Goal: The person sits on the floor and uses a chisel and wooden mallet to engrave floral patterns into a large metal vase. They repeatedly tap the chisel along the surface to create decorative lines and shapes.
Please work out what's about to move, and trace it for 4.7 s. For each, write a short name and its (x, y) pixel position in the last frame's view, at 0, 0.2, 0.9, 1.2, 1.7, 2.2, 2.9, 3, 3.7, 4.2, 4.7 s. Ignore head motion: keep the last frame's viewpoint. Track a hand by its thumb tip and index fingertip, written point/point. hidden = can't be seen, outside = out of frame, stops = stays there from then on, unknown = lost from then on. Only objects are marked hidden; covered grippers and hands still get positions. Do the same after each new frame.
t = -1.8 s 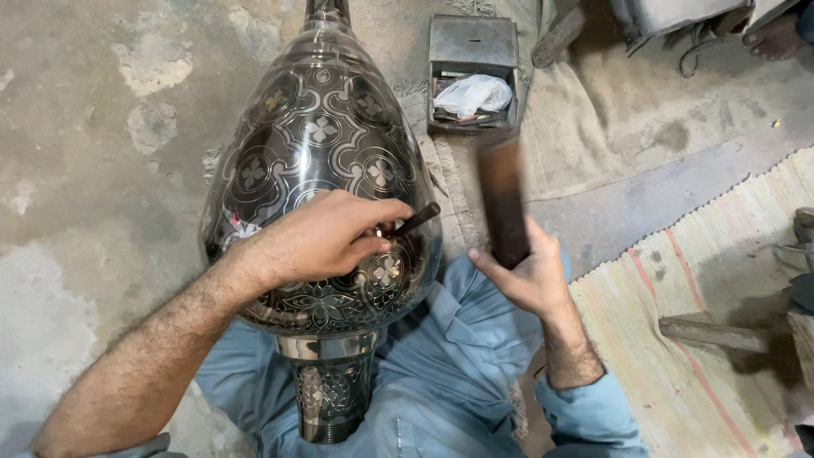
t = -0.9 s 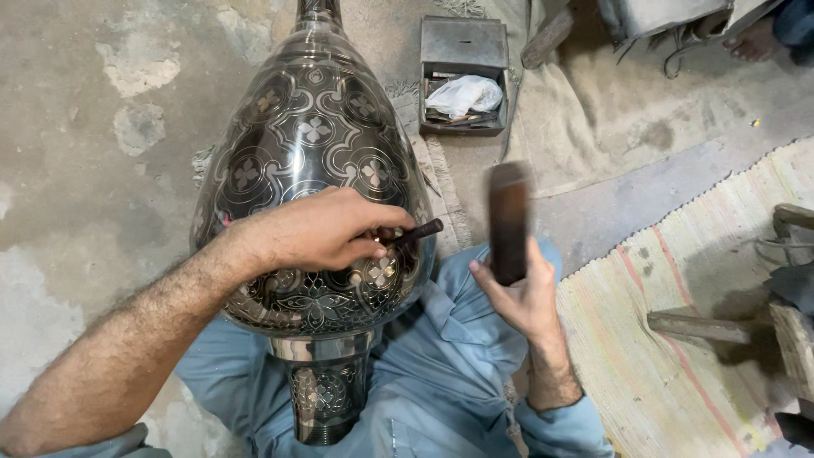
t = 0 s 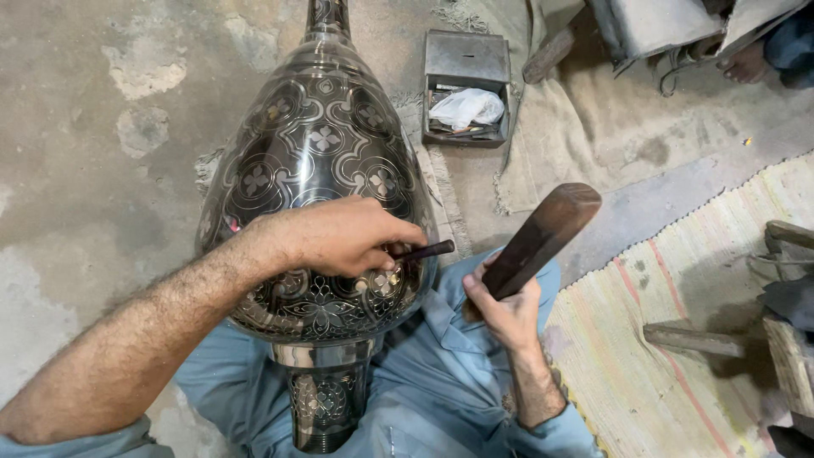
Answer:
wooden mallet stick: (534, 246) (533, 246) (461, 224) (443, 181) (302, 255) (345, 353) (457, 230) (451, 244) (439, 218) (399, 246) (332, 239)
small dark chisel: (424, 252) (424, 253) (409, 242) (368, 238) hidden hidden (365, 236) (364, 234) (319, 289) hidden hidden
left hand: (393, 269)/(426, 247) (393, 272)/(423, 250) (383, 269)/(403, 237) (365, 263)/(367, 231) (349, 286)/(338, 277) (374, 308)/(362, 283) (366, 262)/(366, 223) (365, 262)/(365, 225) (343, 285)/(309, 274) (341, 311)/(325, 295) (346, 281)/(337, 269)
right hand: (471, 277)/(489, 262) (472, 276)/(490, 264) (467, 255)/(481, 235) (466, 216)/(484, 190) (400, 216)/(397, 201) (337, 322)/(349, 297) (454, 277)/(468, 248) (459, 286)/(470, 252) (471, 231)/(462, 204) (374, 246)/(357, 225) (396, 218)/(380, 196)

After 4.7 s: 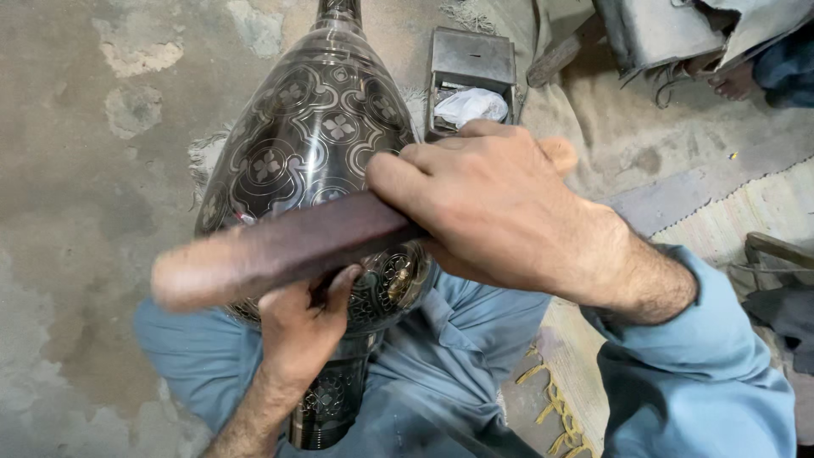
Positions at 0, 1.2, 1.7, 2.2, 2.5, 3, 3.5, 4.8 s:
wooden mallet stick: (350, 229) (458, 219) (381, 151) (404, 250) (389, 314) (410, 238) (462, 229) (466, 269)
small dark chisel: hidden (402, 237) (353, 241) (337, 242) (327, 244) (312, 245) (388, 242) (426, 261)
left hand: (349, 274)/(340, 262) (377, 268)/(412, 228) (351, 266)/(343, 231) (340, 298)/(321, 285) (368, 316)/(349, 294) (339, 272)/(333, 245) (379, 271)/(389, 228) (397, 281)/(425, 258)
right hand: (415, 210)/(401, 187) (459, 241)/(469, 215) (428, 194)/(451, 152) (355, 253)/(365, 227) (354, 293)/(362, 274) (451, 246)/(444, 203) (475, 257)/(480, 227) (450, 290)/(472, 281)

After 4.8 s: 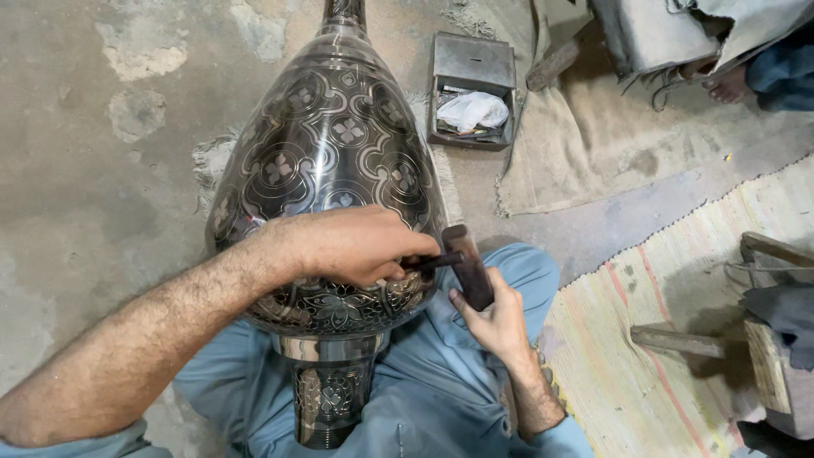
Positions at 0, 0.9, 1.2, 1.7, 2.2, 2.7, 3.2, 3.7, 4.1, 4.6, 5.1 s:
wooden mallet stick: (469, 270) (529, 275) (497, 256) (492, 165) (350, 211) (449, 223) (342, 204) (325, 225) (393, 183) (462, 244) (546, 267)
small dark chisel: (432, 262) (434, 272) (422, 258) (379, 246) (342, 270) (334, 272) (325, 273) (345, 265) (330, 236) (417, 250) (427, 264)
left hand: (404, 281)/(432, 259) (399, 290)/(431, 271) (393, 279)/(423, 252) (373, 276)/(375, 238) (356, 287)/(341, 268) (354, 302)/(321, 279) (352, 280)/(324, 261) (352, 275)/(346, 260) (348, 255)/(334, 227) (389, 271)/(422, 241) (388, 281)/(434, 258)
right hand: (454, 291)/(475, 282) (474, 281)/(491, 273) (477, 272)/(492, 254) (466, 211)/(481, 161) (416, 221)/(413, 185) (417, 214)/(419, 193) (419, 206)/(409, 171) (367, 212)/(365, 182) (452, 208)/(433, 156) (457, 285)/(470, 262) (475, 275)/(488, 271)

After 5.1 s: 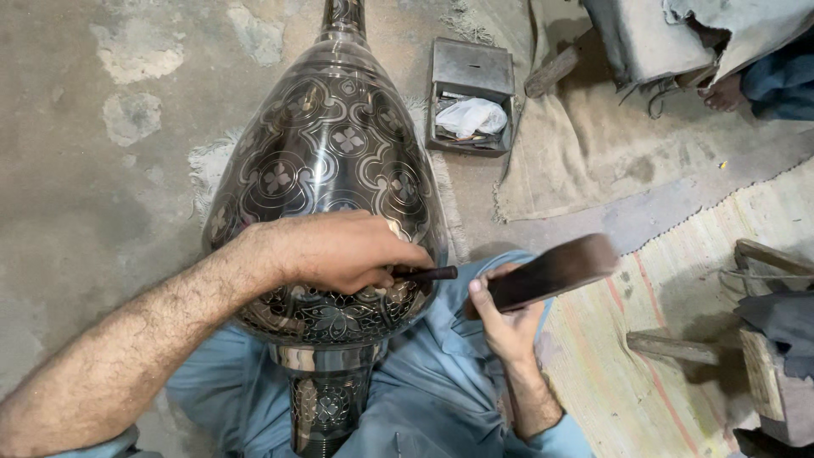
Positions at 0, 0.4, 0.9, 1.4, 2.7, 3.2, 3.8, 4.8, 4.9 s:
wooden mallet stick: (544, 275) (492, 216) (413, 133) (412, 240) (462, 232) (503, 273) (447, 193) (469, 279) (457, 281)
small dark chisel: (426, 274) (396, 246) (352, 256) hidden (261, 249) (255, 220) (334, 164) (449, 241) (448, 239)
left hand: (387, 290)/(433, 267) (380, 276)/(401, 233) (354, 279)/(345, 243) (348, 296)/(329, 289) (292, 273)/(267, 235) (283, 253)/(275, 215) (328, 203)/(350, 163) (433, 267)/(447, 234) (430, 265)/(446, 232)
right hand: (473, 282)/(486, 278) (487, 252)/(500, 233) (484, 200)/(477, 165) (404, 228)/(414, 213) (445, 252)/(452, 212) (474, 293)/(481, 286) (473, 228)/(480, 197) (447, 312)/(460, 288) (444, 318)/(456, 287)

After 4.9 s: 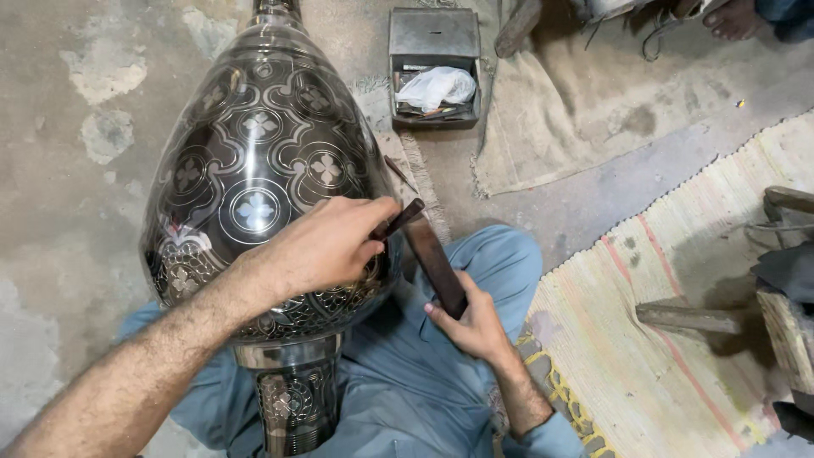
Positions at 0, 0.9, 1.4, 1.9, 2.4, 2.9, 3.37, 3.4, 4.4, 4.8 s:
wooden mallet stick: (435, 265) (496, 206) (448, 212) (423, 199) (405, 269) (372, 252) (403, 258) (414, 256) (407, 268) (405, 237)
small dark chisel: (399, 220) (398, 228) (384, 225) (352, 246) hidden hidden hidden hidden hidden hidden
left hand: (383, 249)/(397, 213) (380, 259)/(396, 224) (366, 258)/(375, 221) (351, 275)/(342, 245) (340, 307)/(342, 284) (337, 297)/(332, 274) (336, 302)/(325, 285) (336, 303)/(325, 285) (343, 311)/(340, 280) (332, 285)/(322, 268)
right hand: (423, 304)/(435, 271) (466, 253)/(483, 232) (467, 238)/(478, 208) (470, 231)/(465, 190) (460, 253)/(441, 216) (447, 255)/(424, 209) (433, 250)/(413, 221) (432, 252)/(412, 222) (423, 257)/(400, 231) (424, 237)/(410, 204)

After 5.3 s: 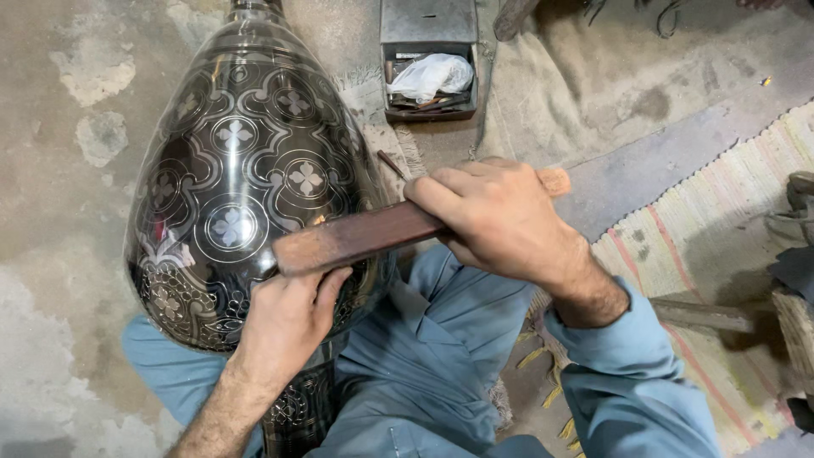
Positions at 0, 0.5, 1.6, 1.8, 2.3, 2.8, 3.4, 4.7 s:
wooden mallet stick: (401, 224) (402, 208) (480, 280) (467, 279) (487, 265) (474, 206) (425, 194) (382, 253)
small dark chisel: hidden hidden (409, 273) (408, 280) (407, 256) (391, 235) (345, 239) hidden
left hand: (340, 278)/(333, 262) (350, 270)/(345, 238) (366, 285)/(410, 272) (364, 288)/(406, 279) (370, 272)/(400, 255) (370, 263)/(383, 233) (345, 268)/(340, 232) (325, 287)/(327, 271)
right hand: (437, 227)/(422, 197) (440, 224)/(437, 186) (412, 272)/(432, 260) (411, 277)/(432, 264) (422, 276)/(439, 259) (449, 252)/(466, 233) (476, 225)/(469, 190) (473, 225)/(446, 189)

